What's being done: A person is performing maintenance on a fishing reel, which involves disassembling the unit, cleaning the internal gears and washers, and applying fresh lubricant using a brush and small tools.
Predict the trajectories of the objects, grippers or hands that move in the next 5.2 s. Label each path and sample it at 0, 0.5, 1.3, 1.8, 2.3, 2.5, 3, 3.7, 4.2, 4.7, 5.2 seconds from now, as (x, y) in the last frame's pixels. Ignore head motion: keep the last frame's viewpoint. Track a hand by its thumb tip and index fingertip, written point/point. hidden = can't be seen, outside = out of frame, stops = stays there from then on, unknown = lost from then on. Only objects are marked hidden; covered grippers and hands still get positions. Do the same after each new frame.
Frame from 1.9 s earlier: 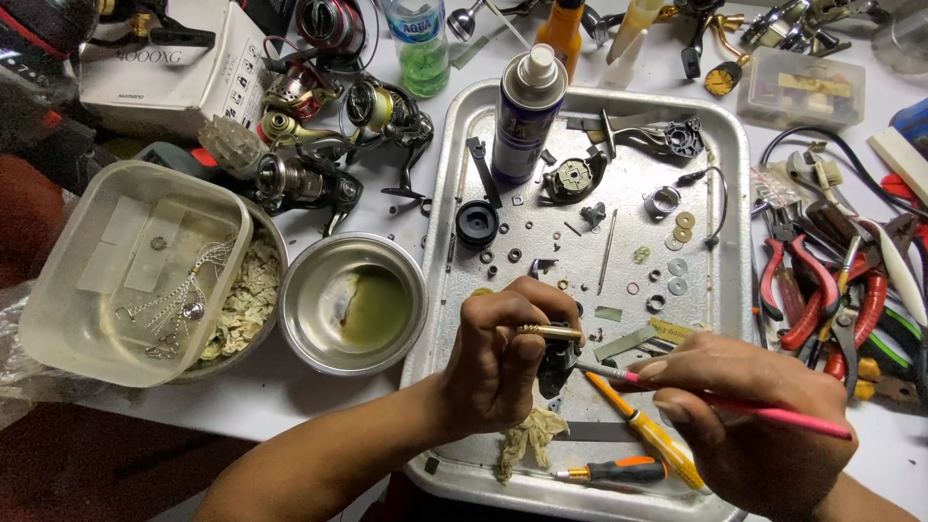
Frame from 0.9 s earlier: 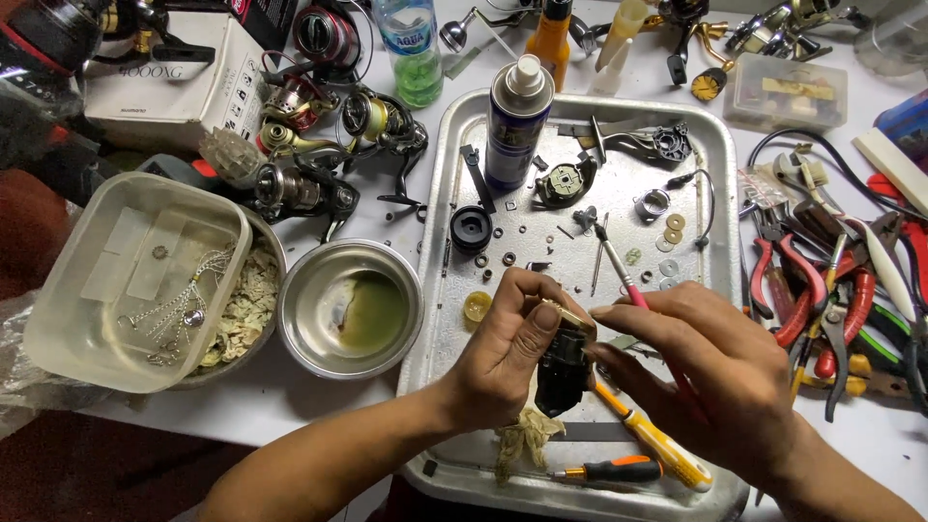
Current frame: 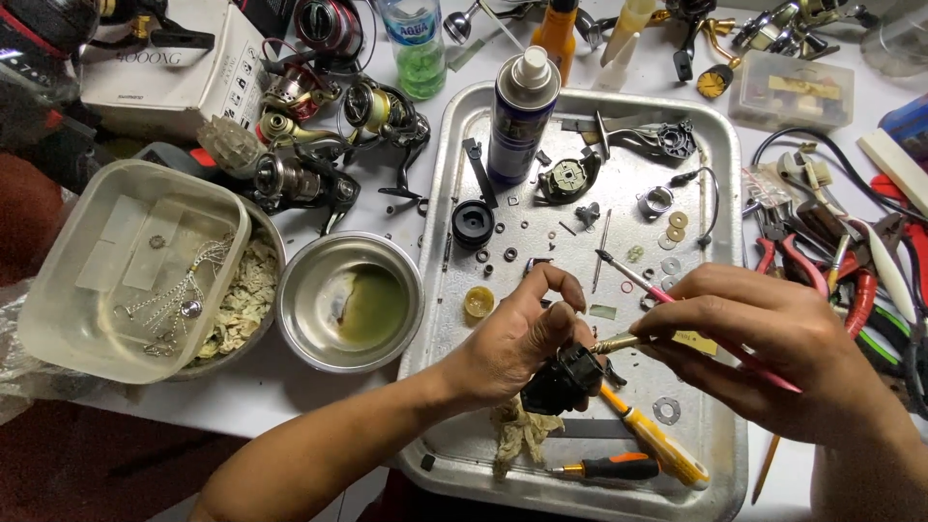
pink-handled brush: (699, 320) (656, 332) (642, 317) (637, 315) (633, 316) (637, 312) (623, 319) (682, 276) (659, 279) (653, 280) (674, 275)
black reel body housing: (563, 381) (564, 381) (560, 377) (559, 374) (558, 374) (558, 373) (557, 373) (572, 306) stops
brass pinion gear shaft: (619, 344) (606, 357) (600, 347) (597, 344) (598, 342) (598, 342) (609, 325) (624, 299) (626, 305) stops
left hand: (563, 315)/(576, 308) (568, 314)/(570, 320) (548, 313)/(568, 317) (544, 304)/(568, 312) (548, 303)/(570, 317) (546, 300)/(567, 314) (545, 301)/(568, 315) (600, 351)/(591, 277) (604, 355)/(592, 281) (603, 358)/(594, 281) (600, 355)/(587, 277)
right hand: (652, 356)/(639, 328) (627, 365)/(605, 348) (609, 354)/(590, 338) (603, 354)/(586, 335) (602, 349)/(588, 333) (609, 338)/(593, 325) (593, 380)/(578, 334) (632, 322)/(636, 282) (629, 312)/(628, 293) (632, 314)/(629, 299) (644, 308)/(641, 294)

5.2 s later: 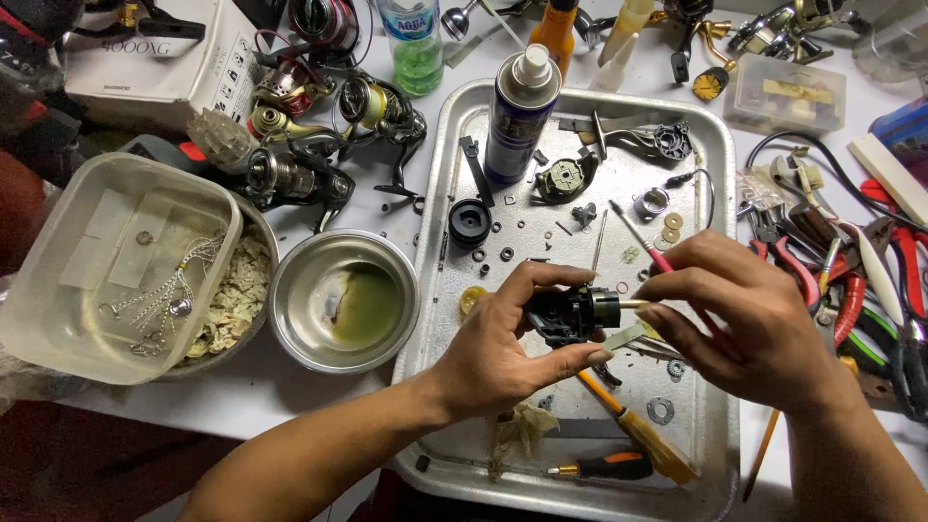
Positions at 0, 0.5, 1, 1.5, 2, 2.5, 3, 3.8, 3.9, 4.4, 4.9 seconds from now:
pink-handled brush: (674, 278) (701, 331) (656, 348) (760, 339) (721, 343) (700, 334) (694, 321) (654, 360) (653, 361) (647, 363) (640, 363)
black reel body housing: (571, 313) (561, 296) (553, 296) (553, 293) (560, 307) (563, 313) (560, 308) (553, 303) stops
brass pinion gear shaft: (632, 304) (669, 365) (612, 372) (763, 388) (707, 386) (691, 372) (704, 359) (611, 395) (607, 395) (601, 397) (595, 391)
left hand: (601, 358)/(588, 280) (584, 325)/(566, 264) (580, 319)/(561, 259) (578, 330)/(569, 262) (583, 352)/(578, 278) (585, 359)/(585, 284) (584, 356)/(581, 281) (583, 326)/(557, 273) stops
right hand: (645, 312)/(642, 297) (705, 339)/(672, 353) (636, 356)/(631, 371) (803, 355)/(763, 379) (737, 347)/(715, 376) (713, 335)/(698, 365) (719, 321)/(704, 352) (638, 376)/(642, 394) (634, 374)/(639, 392) (629, 380)/(634, 394) (621, 376)/(618, 386)

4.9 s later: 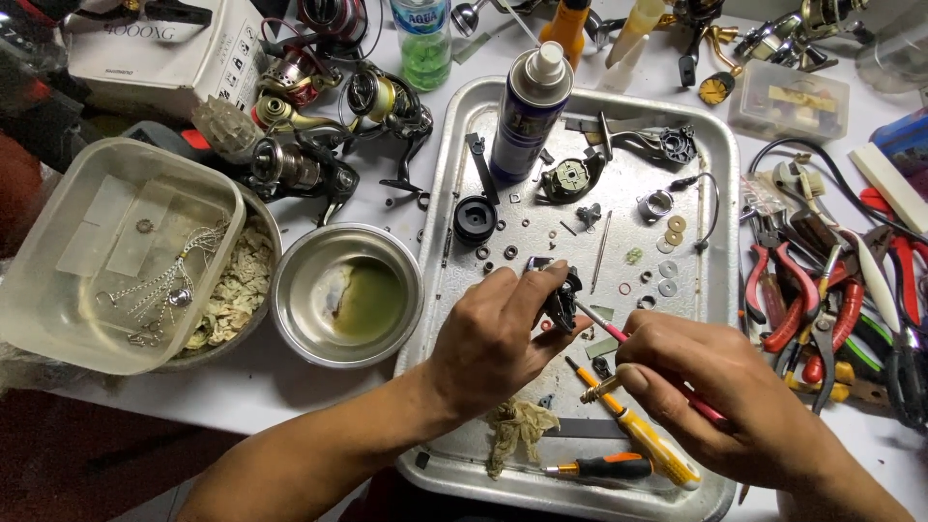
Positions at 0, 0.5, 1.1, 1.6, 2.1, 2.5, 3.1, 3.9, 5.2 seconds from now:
pink-handled brush: (648, 361) (646, 366) (646, 363) (714, 311) (688, 269) (674, 277) (628, 297) (652, 307) (690, 337)
black reel body housing: (560, 302) (559, 303) (558, 305) (568, 297) (553, 284) (539, 300) (523, 309) (534, 330) (518, 305)
brass pinion gear shaft: (602, 389) (601, 396) (598, 392) (666, 338) (675, 285) (651, 282) (584, 302) (598, 314) (576, 283)
left hand: (587, 323)/(563, 270) (581, 317)/(563, 269) (582, 316)/(565, 271) (594, 332)/(577, 266) (576, 311)/(575, 263) (580, 321)/(568, 288) (581, 319)/(586, 290) (586, 326)/(578, 309) (566, 305)/(564, 287)
right hand: (629, 373)/(625, 384) (626, 381)/(630, 395) (627, 374)/(626, 391) (705, 323)/(685, 335) (706, 274)/(677, 282) (685, 269)/(651, 280) (606, 316)/(591, 302) (598, 326)/(605, 313) (677, 336)/(631, 322)

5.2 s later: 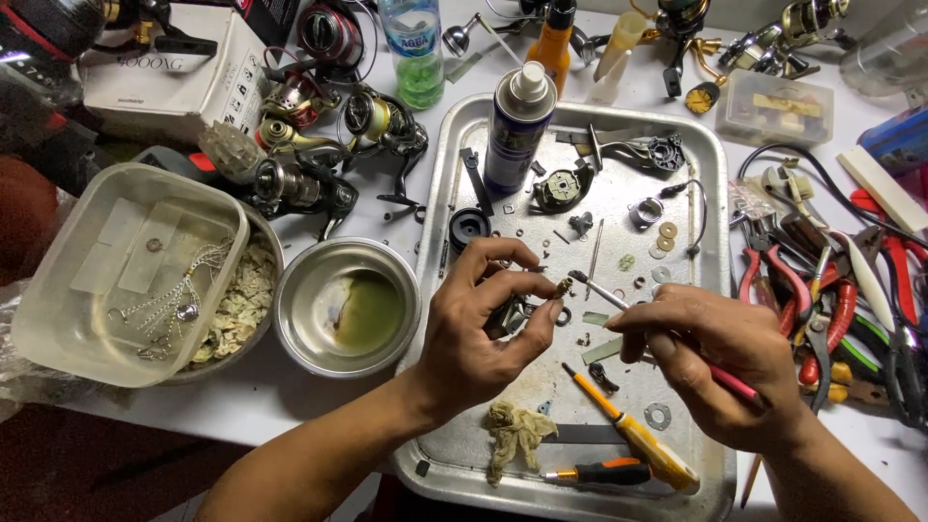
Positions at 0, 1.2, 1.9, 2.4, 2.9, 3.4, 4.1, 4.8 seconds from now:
pink-handled brush: (668, 338) (663, 358) (700, 318) (680, 299) (678, 303) (685, 301) (686, 293) (718, 345)
black reel body housing: (506, 312) (507, 309) (515, 324) (514, 340) (514, 341) (512, 340) (520, 347) (509, 315)
brass pinion gear shaft: (561, 289) (561, 291) (574, 308) (587, 329) (585, 330) (586, 329) (588, 335) (571, 301)
left hand: (551, 310)/(550, 293) (556, 309)/(542, 294) (566, 322)/(558, 307) (578, 340)/(580, 320) (575, 342)/(578, 321) (571, 337)/(577, 319) (576, 347)/(584, 326) (567, 318)/(555, 303)
right hand: (656, 338)/(613, 325) (640, 346)/(613, 339) (692, 331)/(674, 309) (690, 301)/(670, 298) (689, 310)/(668, 306) (706, 304)/(678, 303) (703, 294)/(677, 288) (718, 372)/(676, 331)

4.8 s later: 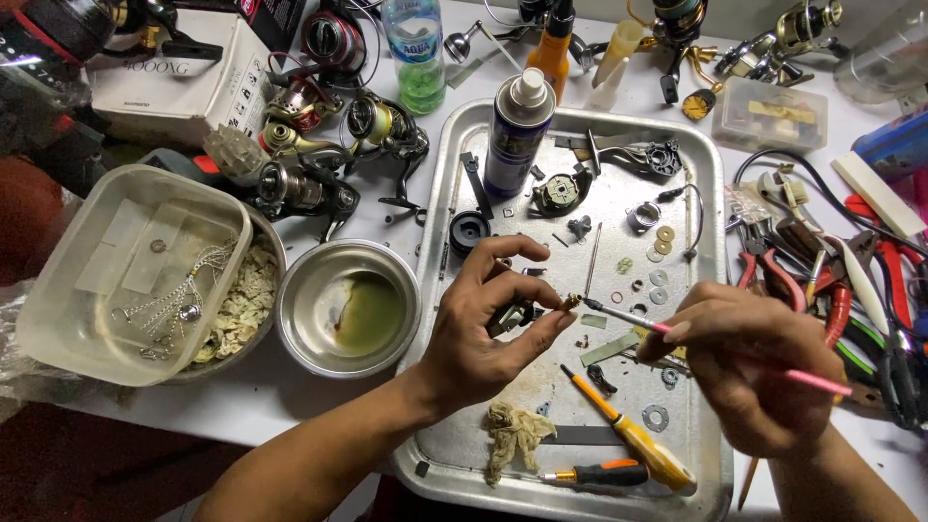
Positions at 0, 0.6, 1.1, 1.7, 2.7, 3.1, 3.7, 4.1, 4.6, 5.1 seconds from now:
pink-handled brush: (713, 344) (697, 319) (637, 312) (672, 306) (699, 291) (682, 301) (638, 314) (663, 307) (649, 311) (668, 310)
black reel body housing: (509, 315) (501, 305) (506, 313) (516, 310) (512, 308) (517, 324) (538, 339) (513, 309) (514, 313) (521, 330)
brass pinion gear shaft: (570, 302) (560, 288) (571, 300) (589, 298) (601, 306) (596, 318) (590, 338) (574, 316) (578, 318) (597, 329)
left hand: (566, 318)/(554, 303) (552, 305)/(555, 301) (561, 316)/(570, 303) (567, 319)/(572, 300) (552, 297)/(556, 289) (576, 333)/(574, 303) (590, 342)/(579, 327) (569, 322)/(567, 310) (570, 321)/(574, 308) (578, 335)/(570, 326)
right hand: (714, 369)/(673, 330) (657, 312)/(632, 287) (565, 336)/(573, 310) (602, 328)/(600, 310) (622, 324)/(628, 304) (611, 334)/(626, 320) (594, 347)/(607, 335) (589, 349)/(605, 317) (575, 352)/(589, 326) (605, 347)/(622, 333)

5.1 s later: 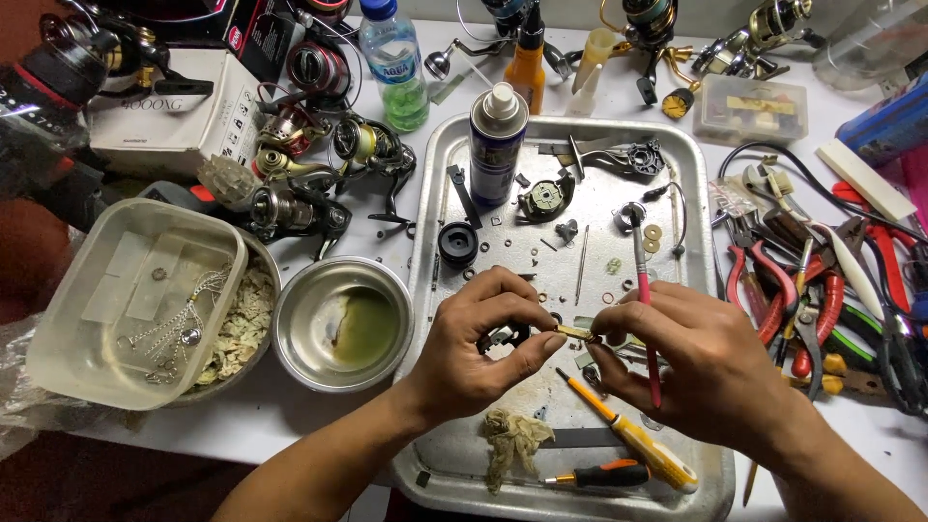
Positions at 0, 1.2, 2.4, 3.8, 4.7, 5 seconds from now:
pink-handled brush: (645, 309) (649, 364) (668, 346) (681, 351) (682, 364) (675, 364)
black reel body housing: (503, 336) (489, 332) (501, 347) (512, 365) (508, 363) (502, 357)
brass pinion gear shaft: (577, 332) (558, 301) (570, 315) (576, 327) (576, 330) (564, 331)
left hand: (557, 338)/(550, 330) (542, 315)/(536, 304) (553, 326)/(551, 312) (547, 330)/(566, 327) (565, 343)/(560, 326) (566, 344)/(558, 327)
right hand: (588, 348)/(603, 334) (624, 367)/(602, 342) (647, 337)/(616, 331) (663, 336)/(633, 358) (656, 355)/(630, 356) (652, 361)/(624, 355)

